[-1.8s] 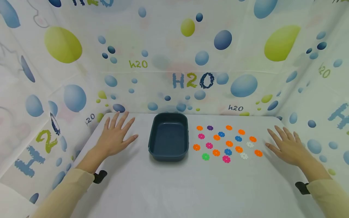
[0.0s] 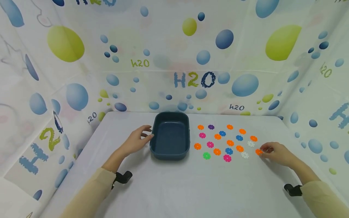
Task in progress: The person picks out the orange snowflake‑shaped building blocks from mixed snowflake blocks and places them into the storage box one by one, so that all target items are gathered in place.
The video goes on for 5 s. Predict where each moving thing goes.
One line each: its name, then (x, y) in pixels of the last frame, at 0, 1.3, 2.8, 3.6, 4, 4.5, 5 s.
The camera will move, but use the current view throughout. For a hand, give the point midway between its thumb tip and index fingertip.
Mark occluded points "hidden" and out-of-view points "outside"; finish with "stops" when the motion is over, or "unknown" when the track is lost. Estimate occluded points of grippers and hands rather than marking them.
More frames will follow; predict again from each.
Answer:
orange snowflake block: (259, 152) (256, 149) (207, 140) (175, 141) (164, 142) (161, 144) (160, 146)
right hand: (256, 153) (253, 148) (204, 138) (172, 139) (161, 140) (158, 142) (157, 144)

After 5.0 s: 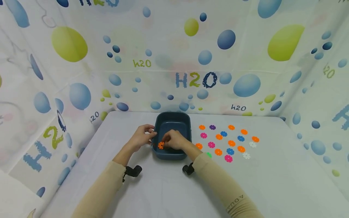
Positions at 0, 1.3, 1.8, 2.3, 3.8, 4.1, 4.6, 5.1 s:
orange snowflake block: (255, 139) (255, 139) (255, 139) (255, 139) (255, 138) (255, 140) (249, 134) (236, 132)
right hand: (158, 144) (160, 130) (186, 133) (218, 134) (252, 138) (253, 138) (246, 133) (234, 131)

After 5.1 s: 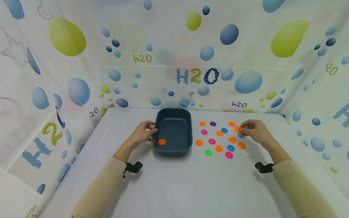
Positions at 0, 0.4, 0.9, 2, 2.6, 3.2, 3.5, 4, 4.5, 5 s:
orange snowflake block: (238, 129) (223, 129) (204, 131) (173, 132) (165, 133) (163, 134) stops
right hand: (235, 128) (221, 128) (200, 129) (170, 132) (162, 132) (160, 132) (160, 135) (159, 135) (160, 132) (168, 131)

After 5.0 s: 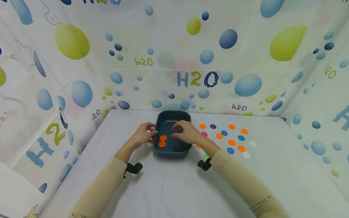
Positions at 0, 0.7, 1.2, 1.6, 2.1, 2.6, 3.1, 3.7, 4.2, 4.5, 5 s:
orange snowflake block: (244, 131) (244, 131) (244, 131) (244, 131) (244, 131) (244, 131) (244, 131) (246, 132) (243, 128) (235, 127) (215, 127)
right hand: (168, 132) (192, 132) (213, 128) (231, 126) (242, 127) (242, 131) (241, 132) (244, 130) (239, 127) (232, 125) (212, 127)

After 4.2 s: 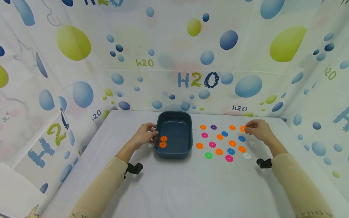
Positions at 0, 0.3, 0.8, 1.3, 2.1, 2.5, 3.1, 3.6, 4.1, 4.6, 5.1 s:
orange snowflake block: (244, 129) (235, 127) (215, 127) (194, 130) (168, 131) (165, 130) (165, 132) stops
right hand: (240, 127) (232, 125) (213, 127) (191, 129) (165, 130) (163, 129) (164, 131) (163, 131) (162, 132) (160, 130) (164, 131)

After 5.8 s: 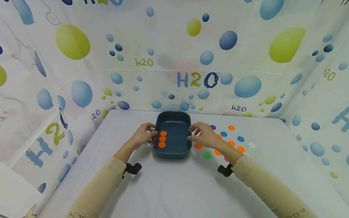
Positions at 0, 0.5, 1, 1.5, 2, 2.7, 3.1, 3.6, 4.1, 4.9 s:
orange snowflake block: (231, 128) (231, 128) (231, 128) (231, 128) (231, 127) (232, 128) (228, 126) (215, 126) (202, 126) (176, 123)
right hand: (184, 135) (207, 130) (228, 125) (229, 127) (229, 128) (229, 127) (225, 125) (213, 124) (199, 124) (173, 122)

